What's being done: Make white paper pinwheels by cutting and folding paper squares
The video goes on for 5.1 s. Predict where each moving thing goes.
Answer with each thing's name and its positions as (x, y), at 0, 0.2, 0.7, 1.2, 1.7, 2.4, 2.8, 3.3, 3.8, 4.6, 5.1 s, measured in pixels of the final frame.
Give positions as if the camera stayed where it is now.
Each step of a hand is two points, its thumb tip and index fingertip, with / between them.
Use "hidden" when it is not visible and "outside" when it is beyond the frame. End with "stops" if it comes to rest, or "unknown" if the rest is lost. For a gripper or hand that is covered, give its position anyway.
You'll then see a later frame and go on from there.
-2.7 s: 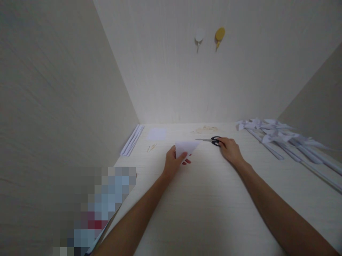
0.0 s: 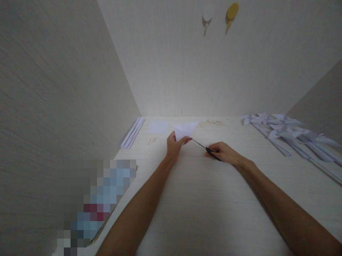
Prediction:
white paper square: (184, 130) (185, 130) (183, 130) (189, 133) (201, 144) (198, 143) (200, 145) (198, 144) (199, 146) (199, 139) (200, 141)
black-handled scissors: (206, 148) (206, 148) (212, 138) (212, 138) (219, 137) stops
left hand: (189, 136)/(185, 133) (189, 136)/(185, 133) (183, 133)/(182, 132) (187, 136)/(187, 140) (201, 149)/(203, 142) (192, 138)/(193, 139) (198, 145)/(196, 139) (199, 146)/(196, 140) (198, 146)/(196, 141) (194, 137)/(194, 137) (199, 143)/(197, 139)
right hand: (205, 154)/(215, 156) (204, 154)/(215, 157) (217, 142)/(219, 142) (214, 140)/(213, 137) (208, 138)/(203, 139) (202, 148)/(201, 139) (202, 144)/(200, 141) (201, 146)/(200, 142) (203, 144)/(202, 141) (206, 139)/(206, 139) (211, 135)/(210, 142)

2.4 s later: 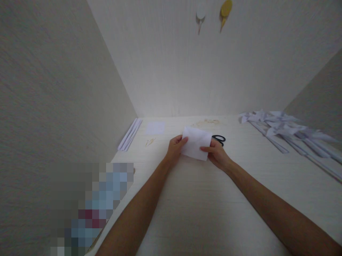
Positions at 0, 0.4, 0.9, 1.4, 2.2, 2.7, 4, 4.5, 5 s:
white paper square: (196, 144) (197, 145) (196, 145) (196, 146) (197, 139) (198, 141) (181, 128) (174, 126) (174, 125)
black-handled scissors: (215, 139) (215, 139) (215, 139) (215, 139) (215, 139) (215, 139) (211, 137) (201, 142) (197, 146)
left hand: (189, 138)/(191, 139) (196, 145)/(194, 139) (197, 147)/(194, 141) (196, 146)/(193, 141) (192, 138)/(192, 137) (197, 143)/(195, 139) (186, 136)/(184, 136) (180, 133)/(179, 134) (181, 132)/(181, 134)
right hand: (200, 148)/(198, 139) (199, 145)/(198, 141) (199, 146)/(197, 142) (200, 144)/(199, 141) (204, 139)/(204, 139) (209, 135)/(208, 142) (218, 142)/(221, 145) (204, 147)/(212, 156) (200, 152)/(212, 160)

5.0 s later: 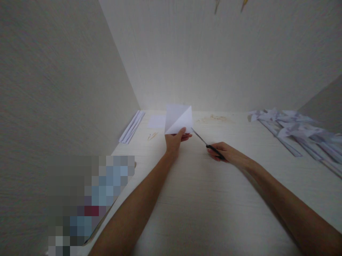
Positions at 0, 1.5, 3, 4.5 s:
white paper square: (179, 119) (181, 120) (181, 121) (188, 123)
left hand: (186, 128)/(185, 129) (188, 129)/(187, 128) (188, 129)/(187, 131) (194, 133)/(194, 136)

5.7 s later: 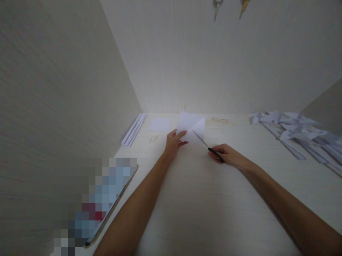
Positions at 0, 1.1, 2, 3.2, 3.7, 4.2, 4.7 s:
white paper square: (191, 127) (176, 121) (181, 122) (182, 123) stops
left hand: (187, 132)/(186, 130) (183, 128)/(181, 129) (188, 130)/(186, 130) (189, 130)/(188, 132) (188, 131)/(188, 132) (188, 131)/(188, 133) (190, 132)/(190, 137)

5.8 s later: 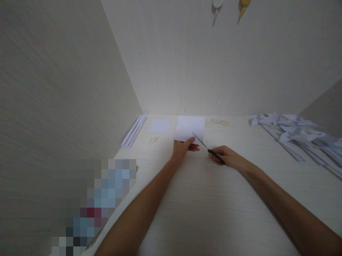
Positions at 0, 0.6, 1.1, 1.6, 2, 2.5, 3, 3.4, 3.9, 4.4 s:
white paper square: (190, 129) (191, 130) (191, 131) (187, 135) (175, 125) (181, 125) (183, 125) stops
left hand: (196, 137)/(196, 143) (197, 138)/(197, 144) (189, 137)/(189, 137) (183, 137)/(183, 134) (178, 130)/(176, 129) (184, 132)/(182, 131) (187, 133)/(184, 132) stops

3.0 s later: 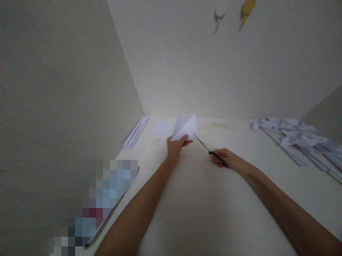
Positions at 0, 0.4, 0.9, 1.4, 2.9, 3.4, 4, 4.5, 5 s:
white paper square: (185, 127) (185, 127) (185, 128) (186, 128) (192, 131) (192, 132) (190, 133) (187, 138) (186, 137)
left hand: (189, 135)/(186, 134) (188, 135)/(186, 134) (188, 136)/(185, 134) (189, 136)/(186, 136) (195, 140)/(194, 140) (196, 141)/(194, 141) (186, 138)/(188, 135) (187, 141)/(183, 140) (186, 139)/(180, 138)
right hand: (208, 156)/(220, 166) (208, 157)/(220, 165) (208, 157)/(220, 165) (208, 158)/(220, 165) (208, 157)/(219, 165) (208, 157)/(220, 164) (208, 158)/(220, 165) stops

